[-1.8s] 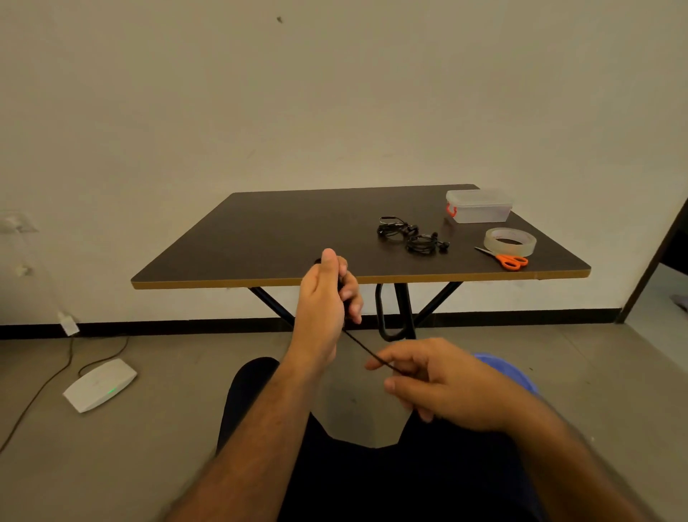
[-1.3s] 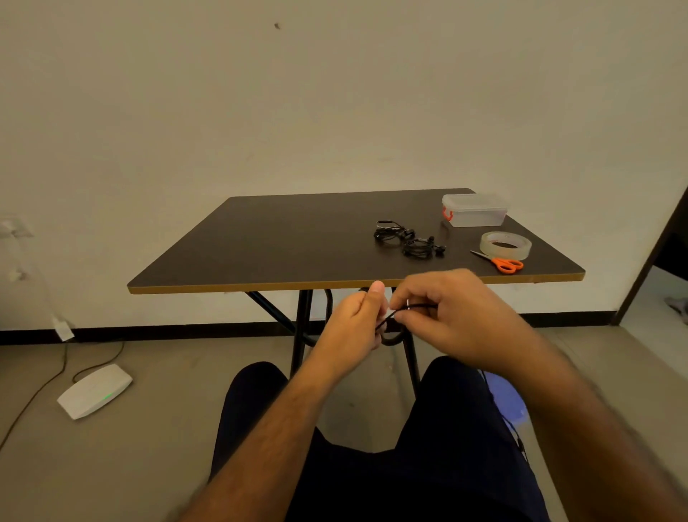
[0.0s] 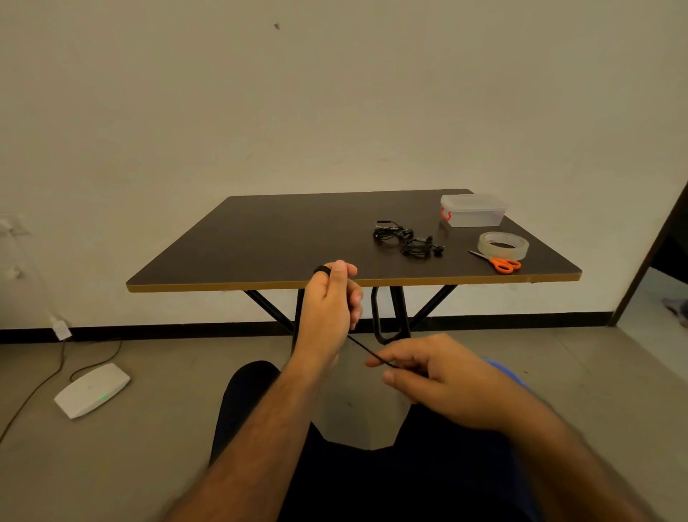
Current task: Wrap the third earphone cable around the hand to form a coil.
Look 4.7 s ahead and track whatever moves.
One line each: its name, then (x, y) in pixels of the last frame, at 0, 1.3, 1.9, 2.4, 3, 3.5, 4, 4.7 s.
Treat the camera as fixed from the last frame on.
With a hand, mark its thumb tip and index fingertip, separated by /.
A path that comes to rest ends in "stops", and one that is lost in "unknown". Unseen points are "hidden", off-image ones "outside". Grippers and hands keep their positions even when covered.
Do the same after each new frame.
black earphone cable: (342, 307) (398, 305) (390, 302) (374, 284) (364, 305) (387, 309) (375, 287) (357, 294)
left hand: (340, 261)/(360, 275) (395, 264)/(405, 319) (391, 266)/(401, 307) (374, 242)/(389, 270) (365, 270)/(375, 292) (389, 275)/(395, 327) (371, 253)/(384, 297) (347, 244)/(370, 275)
right hand: (381, 369)/(359, 360) (405, 270)/(403, 268) (394, 260)/(396, 258) (370, 317)/(369, 341) (384, 320)/(374, 321) (410, 264)/(398, 264) (386, 274)/(377, 273) (366, 309)/(353, 301)

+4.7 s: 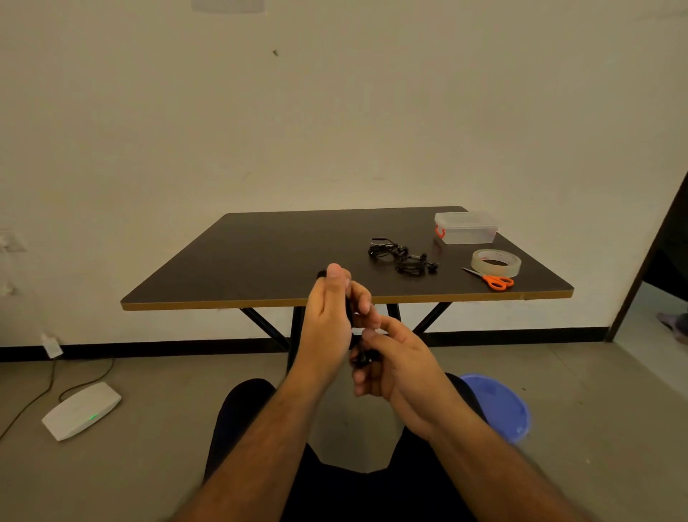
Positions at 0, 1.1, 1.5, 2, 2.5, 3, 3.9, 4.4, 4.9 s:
black earphone cable: (350, 314) (341, 315) (356, 324) (351, 320) (348, 293) (338, 254) (310, 236) (318, 233) (301, 232)
left hand: (340, 265)/(363, 296) (347, 266)/(354, 301) (359, 269)/(365, 322) (347, 268)/(364, 318) (344, 263)/(353, 274) (331, 243)/(337, 250) (300, 238)/(308, 245) (306, 238)/(313, 244) (293, 238)/(300, 243)
right hand: (360, 329)/(347, 320) (341, 345)/(359, 295) (377, 296)/(353, 305) (367, 298)/(360, 309) (350, 265)/(352, 276) (345, 240)/(348, 246) (312, 226)/(316, 230) (320, 223)/(322, 229) (303, 221)/(305, 227)

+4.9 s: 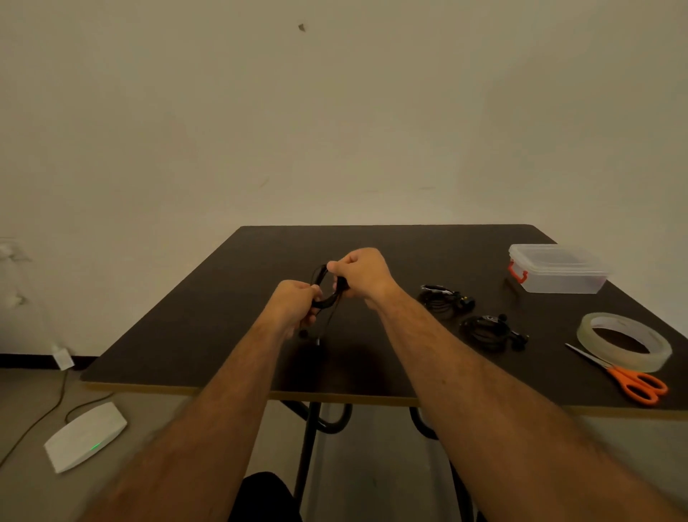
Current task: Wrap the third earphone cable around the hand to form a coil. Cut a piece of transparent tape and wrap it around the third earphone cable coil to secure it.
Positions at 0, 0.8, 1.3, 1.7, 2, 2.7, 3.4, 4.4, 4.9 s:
black earphone cable: (328, 287) (352, 335) (353, 339) (356, 344) stops
orange-handled scissors: (626, 379) (626, 379) (626, 379) (626, 379) (626, 379) (626, 379) (626, 379) (634, 385) (665, 372)
left hand: (315, 289)/(325, 296) (333, 330)/(327, 334) (338, 328)/(338, 325) (341, 332)/(334, 323) (345, 330)/(333, 316) (342, 310)/(334, 306) (571, 329)/(562, 326) (579, 343)/(572, 336) (579, 337)/(578, 338)
right hand: (330, 265)/(334, 275) (356, 316)/(357, 322) (362, 324)/(372, 328) (371, 328)/(381, 331) (371, 330)/(380, 331) (377, 315)/(388, 323) (633, 339)/(630, 338) (650, 397)/(640, 376) (672, 382)/(660, 364)

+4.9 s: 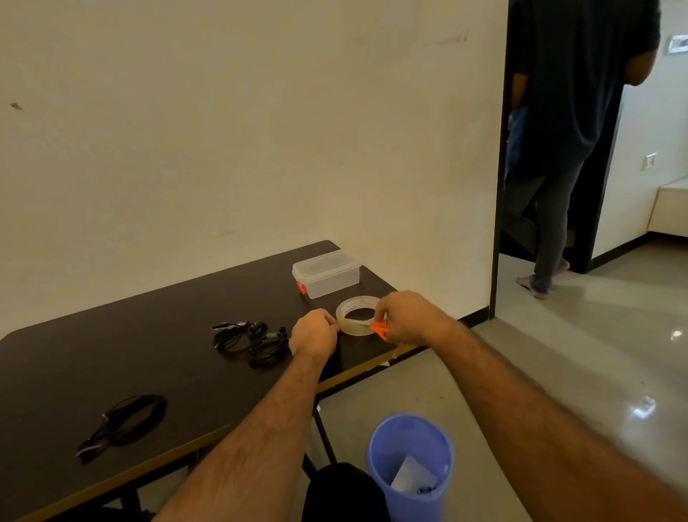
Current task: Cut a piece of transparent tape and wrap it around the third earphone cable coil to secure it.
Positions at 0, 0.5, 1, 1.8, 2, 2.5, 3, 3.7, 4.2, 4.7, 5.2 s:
orange-handled scissors: (376, 327) (369, 318) (371, 308) (370, 336) (369, 350) (359, 342) (357, 339) (366, 342) stops
roll of transparent tape: (358, 314) (355, 315) (370, 311) stops
piece of transparent tape: hidden hidden hidden (341, 329) (343, 327) (343, 325) (334, 327) (316, 328) (256, 325) (138, 358) (105, 376)
left hand: (337, 322)/(336, 324) (337, 323)/(337, 325) (333, 330)/(327, 333) (326, 335)/(329, 342) (330, 331)/(333, 337) (334, 328)/(338, 335) (322, 331)/(323, 340) (307, 329)/(306, 339) (245, 333)/(247, 338) (121, 367)/(122, 377) (86, 391)/(93, 396)
right hand: (379, 333)/(376, 322) (373, 325)/(369, 306) (367, 315)/(378, 300) (361, 323)/(363, 346) (362, 330)/(360, 367) (352, 322)/(348, 357) (350, 337)/(354, 351) (370, 337)/(371, 319) (329, 320)/(333, 318) (151, 342)/(158, 345) (122, 361)/(121, 367)

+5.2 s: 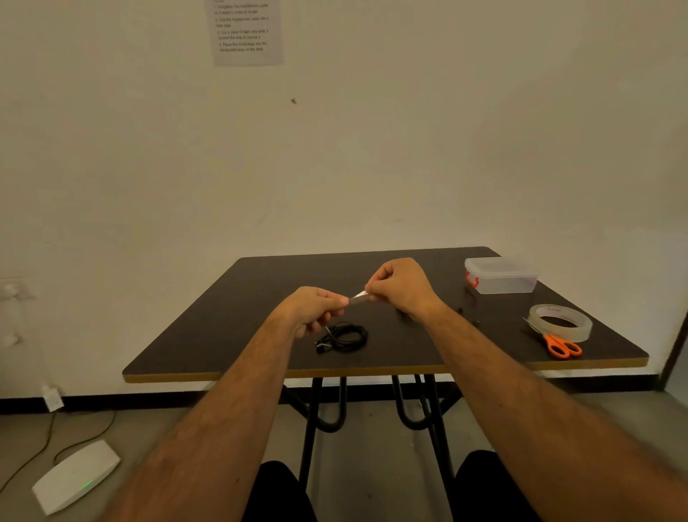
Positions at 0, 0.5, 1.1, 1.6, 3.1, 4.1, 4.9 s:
black earphone cable: (345, 338) (345, 338) (351, 338) (355, 342) (369, 295) (374, 307) (373, 310)
piece of transparent tape: (358, 297) (375, 284) (398, 302) (404, 301) (365, 274) (350, 289) (348, 288)
left hand: (345, 303)/(345, 309) (326, 309)/(327, 302) (342, 334)/(322, 336) (334, 339)/(332, 336) (359, 292)/(356, 302) (368, 309)/(381, 318) (403, 320)/(385, 307)
right hand: (371, 290)/(371, 294) (394, 279)/(389, 282) (410, 292)/(410, 294) (418, 291)/(418, 294) (363, 264)/(373, 273) (362, 286)/(363, 286) (361, 285)/(359, 286)

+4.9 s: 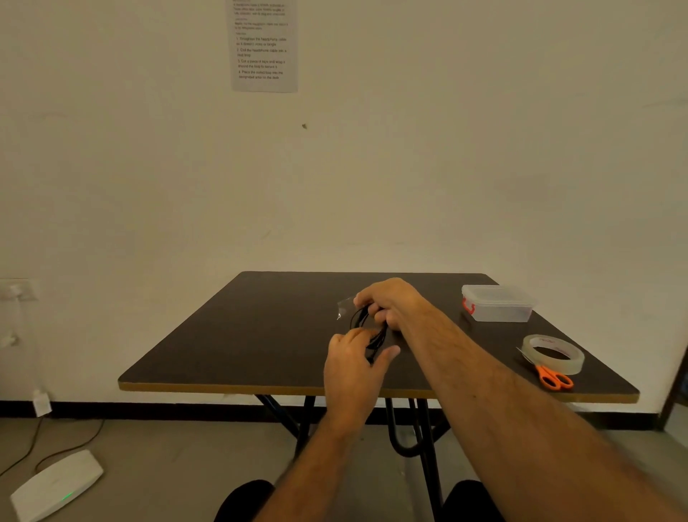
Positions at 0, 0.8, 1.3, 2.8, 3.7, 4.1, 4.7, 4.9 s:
black earphone cable: (369, 330) (378, 321) (377, 326) (385, 335) (378, 326) (383, 325) stops
piece of transparent tape: (345, 308) (358, 297) (389, 300) (379, 315) (379, 311) (385, 303) (387, 296) (391, 296)
left hand: (397, 342)/(381, 328) (376, 333)/(374, 343) (365, 304)/(371, 330) (376, 300)/(376, 320) (373, 286)/(377, 311) (395, 312)/(389, 317) (396, 303)/(388, 308) (399, 302)/(394, 306)
right hand: (358, 305)/(357, 306) (369, 302)/(367, 303) (397, 298)/(396, 299) (382, 306)/(384, 294) (376, 306)/(386, 295) (384, 303)/(391, 287) (389, 285)/(389, 290) (391, 288)/(390, 294)

